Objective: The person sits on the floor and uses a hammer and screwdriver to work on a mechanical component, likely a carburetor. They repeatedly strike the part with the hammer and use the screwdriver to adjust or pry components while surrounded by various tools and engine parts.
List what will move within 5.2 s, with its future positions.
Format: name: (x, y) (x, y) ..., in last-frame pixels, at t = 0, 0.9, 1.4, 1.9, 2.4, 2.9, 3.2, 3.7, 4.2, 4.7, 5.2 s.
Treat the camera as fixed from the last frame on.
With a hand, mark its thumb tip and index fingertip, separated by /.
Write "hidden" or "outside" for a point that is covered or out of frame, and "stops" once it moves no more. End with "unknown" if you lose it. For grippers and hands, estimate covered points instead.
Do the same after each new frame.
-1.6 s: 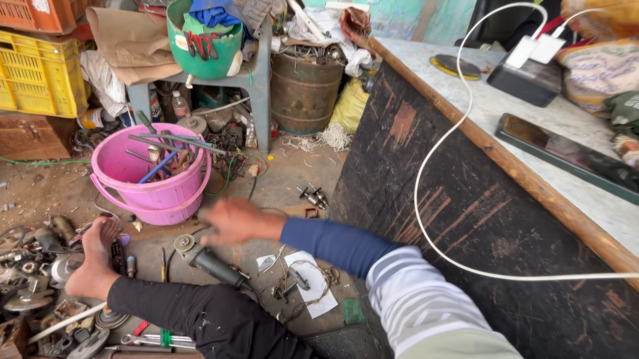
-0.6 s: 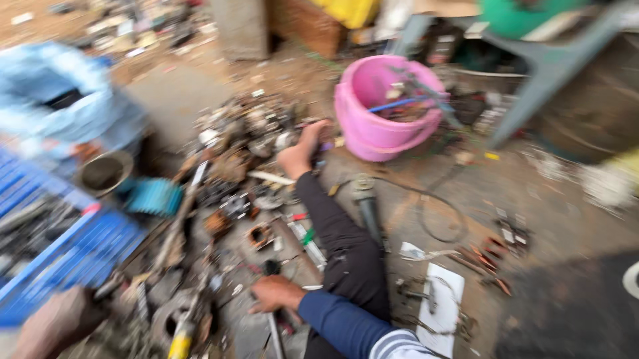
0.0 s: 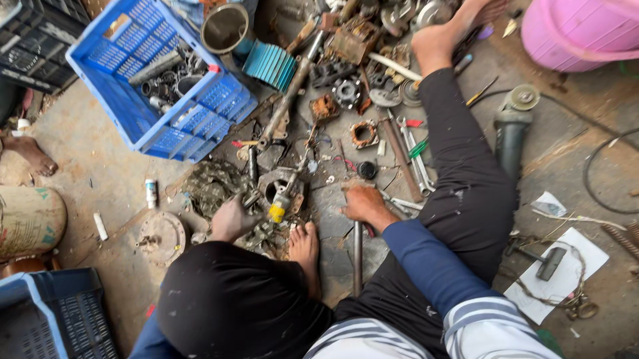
metal-handled hammer: (357, 229) (379, 218) (387, 213) stops
steel chisel: hidden hidden hidden hidden hidden hidden hidden hidden (231, 187) (246, 180) (255, 182)
carburetor with yellow cap: (284, 197) (265, 199) (267, 202) (271, 202) (275, 200) (277, 202) (277, 201) stops
red-handled pliers: hidden (353, 214) (361, 192) (377, 190) (381, 197) stops
left hand: (268, 217)/(239, 191) (292, 217)/(263, 195) (289, 219)/(265, 199) (287, 220)/(267, 202) (285, 218)/(269, 203) (285, 215)/(269, 202) (285, 213)/(269, 200) (286, 211)/(264, 194) (229, 166)/(232, 185) (238, 164)/(246, 175) (260, 176)/(260, 182)
right hand: (340, 213)/(347, 198) (369, 201)/(368, 197) (360, 204)/(367, 200) (362, 206)/(370, 198) (350, 212)/(360, 204) (347, 215)/(355, 206) (345, 215)/(355, 206) (344, 216)/(353, 207) (340, 214)/(350, 206) stops

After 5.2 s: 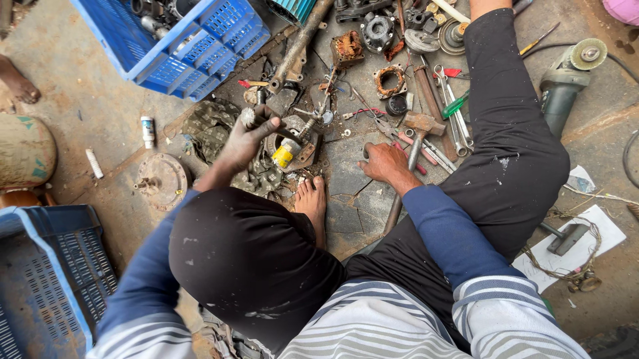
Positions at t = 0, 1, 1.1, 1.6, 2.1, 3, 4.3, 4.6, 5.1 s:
metal-handled hammer: (410, 170) (410, 170) (410, 170) (410, 170) (415, 168) (402, 158) (354, 156) (268, 209) (270, 186)
steel chisel: (273, 128) (286, 135) (286, 134) (287, 125) (281, 137) (289, 132) (265, 157) stops
left hand: (279, 121)/(278, 127) (287, 132)/(283, 131) (286, 130)/(282, 130) (292, 121)/(292, 121) (284, 133)/(290, 129) (296, 109)/(296, 120) (272, 138)/(283, 143) (278, 143)/(272, 135) (276, 142)/(275, 138)
right hand: (359, 166)/(370, 157) (361, 160)/(371, 149) (363, 161)/(373, 151) (377, 147)/(391, 139) (395, 138)/(420, 128) (397, 144)/(408, 148) (342, 163)/(347, 126) (275, 195)/(238, 206) (272, 172)/(222, 186)

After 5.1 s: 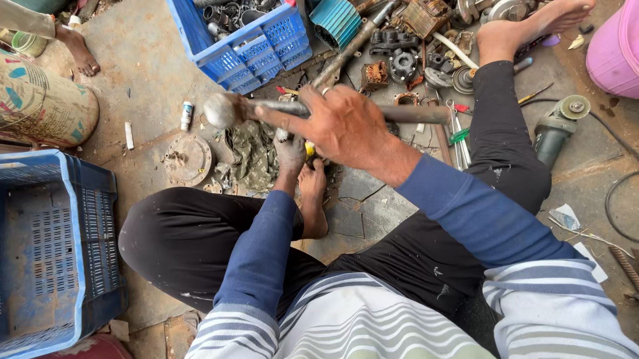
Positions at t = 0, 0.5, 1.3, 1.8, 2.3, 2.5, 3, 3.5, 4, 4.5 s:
metal-handled hammer: (310, 112) (347, 125) (345, 129) (355, 123) (392, 124) (396, 129) (390, 130) (395, 127) (397, 131) (395, 134)
steel chisel: (288, 139) (287, 144) (297, 140) (301, 134) (292, 130) (296, 131) (294, 129) (291, 125) (296, 137) (299, 136)
left hand: (301, 130)/(301, 127) (299, 128)/(300, 129) (310, 128)/(310, 131) (311, 120)/(312, 124) (302, 111)/(309, 123) (306, 110)/(313, 124) (304, 109)/(308, 120) (288, 119)/(293, 123) (304, 118)/(308, 126) (304, 119)/(311, 129)
right hand: (308, 115)/(267, 115) (340, 128)/(301, 119) (335, 137)/(294, 116) (346, 129)/(311, 107) (381, 136)/(384, 104) (384, 136)/(391, 105) (380, 139)/(386, 110) (385, 139)/(391, 111) (386, 138)/(391, 110) (382, 139)/(385, 112)

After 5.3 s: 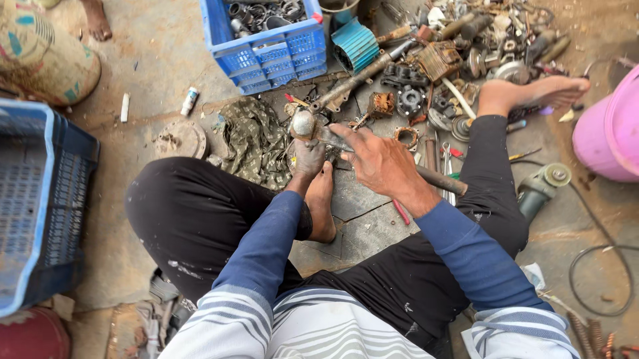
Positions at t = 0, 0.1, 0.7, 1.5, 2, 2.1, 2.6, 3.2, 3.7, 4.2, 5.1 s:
metal-handled hammer: (364, 152) (358, 153) (362, 158) (361, 158) (355, 155) (360, 146) (347, 155) (383, 156) (381, 152) (373, 153) (525, 87)
steel chisel: (314, 141) (314, 142) (315, 143) (322, 145) (313, 144) (316, 140) (316, 139) (322, 144) (323, 146) (330, 141) (330, 134)
left hand: (320, 140)/(319, 142) (321, 141)/(320, 135) (327, 138)/(321, 139) (332, 135)/(328, 139) (329, 130)/(328, 138) (329, 128)/(325, 136) (332, 130)/(329, 134) (335, 130)/(333, 133) (336, 128)/(333, 135) (347, 130)/(344, 129) (343, 128)/(339, 131)
right hand: (346, 158)/(337, 124) (340, 159)/(325, 126) (342, 159)/(329, 127) (338, 161)/(323, 127) (336, 154)/(321, 124) (343, 148)/(329, 115) (331, 155)/(318, 122) (351, 137)/(366, 129) (365, 135)/(380, 126) (363, 141)/(373, 132) (461, 69)/(451, 89)

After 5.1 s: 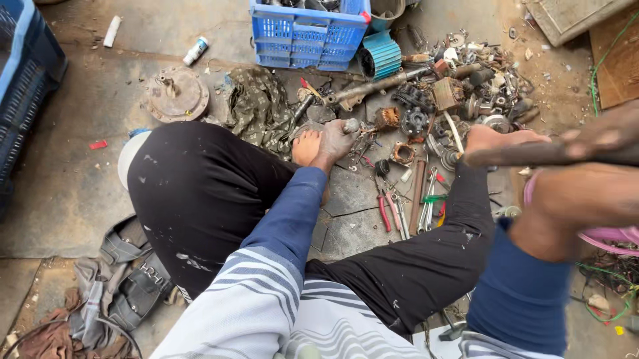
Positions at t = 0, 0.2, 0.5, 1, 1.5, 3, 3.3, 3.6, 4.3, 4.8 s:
metal-handled hammer: (589, 150) (382, 155) (595, 163) (408, 186) (392, 203) (398, 208) stops
steel chisel: (344, 131) (347, 131) (352, 131) (339, 128) (327, 114) (345, 125) (359, 125) (359, 125) (357, 127) (354, 129)
left hand: (360, 130)/(353, 131) (359, 133)/(356, 135) (361, 137)/(358, 135) (354, 127)/(347, 132) (347, 113)/(341, 119) (362, 126)/(351, 132) (375, 128)/(362, 133) (377, 127)/(361, 133) stops
right hand: (549, 119)/(519, 131) (387, 147)/(390, 156) (517, 133)/(495, 137) (411, 166)/(401, 181) (390, 182)/(388, 192) (395, 188)/(392, 195) stops

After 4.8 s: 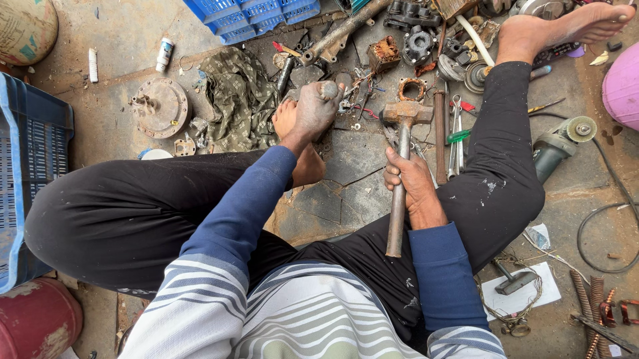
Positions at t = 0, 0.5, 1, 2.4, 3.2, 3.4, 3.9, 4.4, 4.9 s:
metal-handled hammer: (402, 173) (456, 124) (395, 134) (348, 138) (382, 167) (388, 169) stops
steel chisel: (326, 97) (319, 104) (300, 98) (300, 108) (325, 143) (327, 150) (326, 183) stops
left hand: (345, 85)/(333, 101) (336, 98)/(327, 106) (314, 97)/(311, 103) (315, 104)/(309, 108) (347, 154)/(340, 150) (349, 172)/(343, 163) (336, 156)/(342, 138) (303, 109)/(303, 97) (307, 110)/(307, 99)
right hand: (390, 148)/(390, 156) (458, 152)/(429, 146) (387, 131)/(391, 148) (349, 146)/(364, 148) (381, 143)/(371, 163) (383, 145)/(378, 162) (375, 152)/(379, 157) (377, 154)/(381, 152) (376, 155)/(378, 160)

